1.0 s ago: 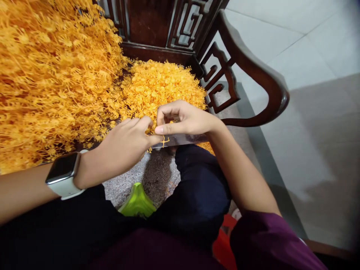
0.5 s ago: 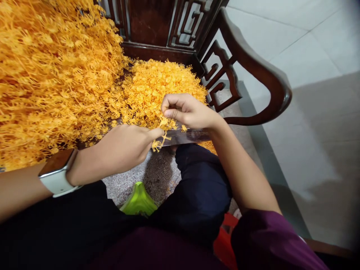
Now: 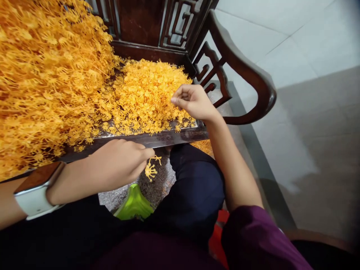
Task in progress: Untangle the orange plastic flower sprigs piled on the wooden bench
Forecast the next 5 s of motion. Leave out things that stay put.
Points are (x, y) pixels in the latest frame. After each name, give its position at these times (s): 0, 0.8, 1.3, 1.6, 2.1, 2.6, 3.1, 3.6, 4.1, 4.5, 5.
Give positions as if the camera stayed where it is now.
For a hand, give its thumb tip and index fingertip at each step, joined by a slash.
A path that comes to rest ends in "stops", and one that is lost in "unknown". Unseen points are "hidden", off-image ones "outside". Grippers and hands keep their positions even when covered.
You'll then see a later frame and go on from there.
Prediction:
orange plastic flower sprig: (151, 167) (147, 142) (147, 150) (156, 152) (160, 189) (157, 118) (171, 124) (196, 104) (168, 95) (178, 85) (175, 89)
small orange plastic floret: hidden hidden hidden hidden hidden hidden hidden hidden hidden (194, 63) (205, 69)
left hand: (143, 158)/(143, 163) (156, 134)/(150, 148) (159, 122)/(142, 146) (177, 131)/(152, 159) (184, 154)/(176, 170) (154, 85)/(160, 82) (164, 92)/(149, 110) (148, 72)/(152, 78) (181, 71)/(169, 76) (189, 40)/(184, 38) (195, 34)/(189, 29)
right hand: (170, 97)/(176, 97) (158, 126)/(151, 113) (153, 115)/(158, 110) (165, 71)/(167, 84) (185, 77)/(189, 73) (156, 91)/(143, 95) (156, 88)/(164, 106) (204, 54)/(198, 84) (174, 73)/(180, 90) (186, 53)/(190, 68) (197, 69)/(192, 78)

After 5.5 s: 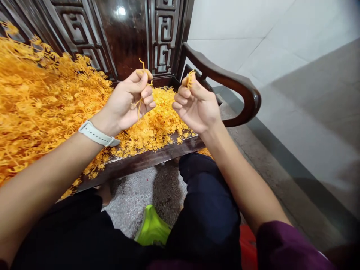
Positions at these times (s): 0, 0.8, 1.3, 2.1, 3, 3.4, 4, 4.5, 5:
orange plastic flower sprig: (139, 113) (138, 101) (150, 106) (144, 157) (143, 117) (156, 122) (151, 147) (133, 112) (135, 112)
left hand: (150, 75)/(147, 77) (135, 42)/(141, 53) (163, 108)/(153, 107) (143, 158)/(127, 153) (150, 126)/(135, 126) (156, 120)/(156, 119) (149, 141)/(147, 141) (140, 115)/(131, 107) (143, 113)/(131, 107)
right hand: (186, 72)/(184, 88) (146, 117)/(148, 111) (159, 98)/(160, 105) (172, 130)/(170, 139) (149, 115)/(150, 115) (165, 101)/(164, 106) (174, 100)/(174, 107) (165, 126)/(168, 126) (158, 154)/(159, 154)

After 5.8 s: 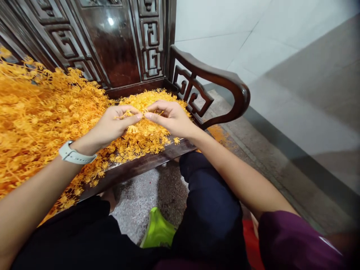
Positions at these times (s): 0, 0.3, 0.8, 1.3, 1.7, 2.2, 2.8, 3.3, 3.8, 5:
orange plastic flower sprig: (138, 120) (144, 126) (146, 124) (144, 132) (128, 122) (124, 120) (87, 121) (53, 97) outside (115, 121)
small orange plastic floret: hidden hidden hidden hidden hidden hidden (101, 154) (98, 157) (111, 228) hidden
left hand: (144, 117)/(140, 120) (149, 126)/(144, 129) (131, 129)/(135, 130) (122, 135)/(128, 139) (127, 116)/(126, 125) (123, 107)/(123, 114) (88, 85)/(75, 100) (24, 21)/(25, 60) outside (97, 90)/(103, 123)
right hand: (145, 116)/(147, 115) (154, 102)/(160, 108) (154, 104)/(159, 106) (176, 84)/(181, 87) (157, 99)/(155, 96) (138, 116)/(143, 115) (116, 155)/(124, 157) (116, 159)/(124, 164) (124, 199)/(132, 209) (119, 135)/(131, 125)

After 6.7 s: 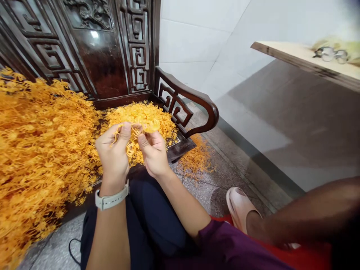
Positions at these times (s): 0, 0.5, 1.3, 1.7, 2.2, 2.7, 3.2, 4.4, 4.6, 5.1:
orange plastic flower sprig: (130, 141) (118, 139) (69, 141) (65, 122) (82, 120) (95, 149) (100, 134) (126, 136) (127, 136) (108, 136)
small orange plastic floret: hidden hidden hidden hidden (116, 144) (140, 151) hidden hidden hidden hidden
left hand: (131, 122)/(135, 127) (105, 120)/(113, 132) (58, 125)/(54, 127) (97, 124)/(98, 126) (100, 123)/(106, 131) (92, 125)/(85, 132) (103, 128)/(100, 120) (137, 128)/(134, 131) (137, 130)/(134, 133) (104, 118)/(105, 127)
right hand: (136, 133)/(135, 130) (136, 144)/(142, 145) (125, 152)/(126, 150) (108, 156)/(106, 153) (115, 146)/(125, 141) (139, 151)/(141, 145) (135, 135)/(136, 133) (140, 131)/(139, 131) (143, 132)/(139, 133) (151, 129)/(147, 131)

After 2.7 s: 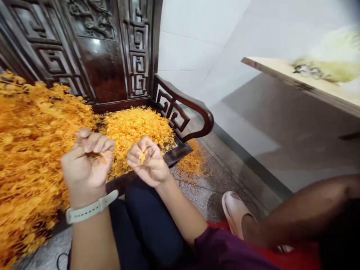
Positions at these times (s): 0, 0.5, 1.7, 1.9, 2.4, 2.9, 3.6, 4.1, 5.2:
orange plastic flower sprig: (98, 154) (103, 139) (129, 141) (131, 141) (112, 141) (123, 141) (135, 145) (141, 145) (93, 157)
left hand: (97, 131)/(90, 137) (107, 134)/(104, 126) (141, 134)/(137, 137) (141, 136)/(137, 139) (109, 124)/(110, 132) (133, 132)/(128, 133) (143, 133)/(137, 136) (139, 136)/(130, 139) (61, 127)/(81, 128)
right hand: (143, 156)/(143, 151) (135, 140)/(136, 138) (143, 137)/(141, 136) (146, 138)/(141, 139) (153, 136)/(149, 136) (137, 135)/(136, 130) (142, 140)/(142, 138) (151, 144)/(150, 143) (135, 148)/(135, 145)

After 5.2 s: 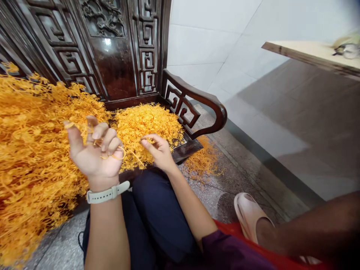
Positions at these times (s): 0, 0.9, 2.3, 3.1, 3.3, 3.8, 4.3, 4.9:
orange plastic flower sprig: (104, 146) (153, 147) (132, 134) (136, 137) (133, 140) (109, 129) (122, 135) (127, 140)
left hand: (75, 117)/(93, 119) (158, 148)/(152, 158) (135, 130)/(133, 128) (142, 130)/(142, 129) (140, 129)/(140, 130) (115, 118)/(116, 123) (124, 120)/(121, 128) (124, 125)/(122, 130)
right hand: (143, 140)/(143, 138) (175, 125)/(171, 131) (166, 133)/(168, 128) (146, 131)/(146, 127) (155, 129)/(156, 128) (137, 196)/(125, 205) (147, 135)/(147, 127) (153, 132)/(155, 134)

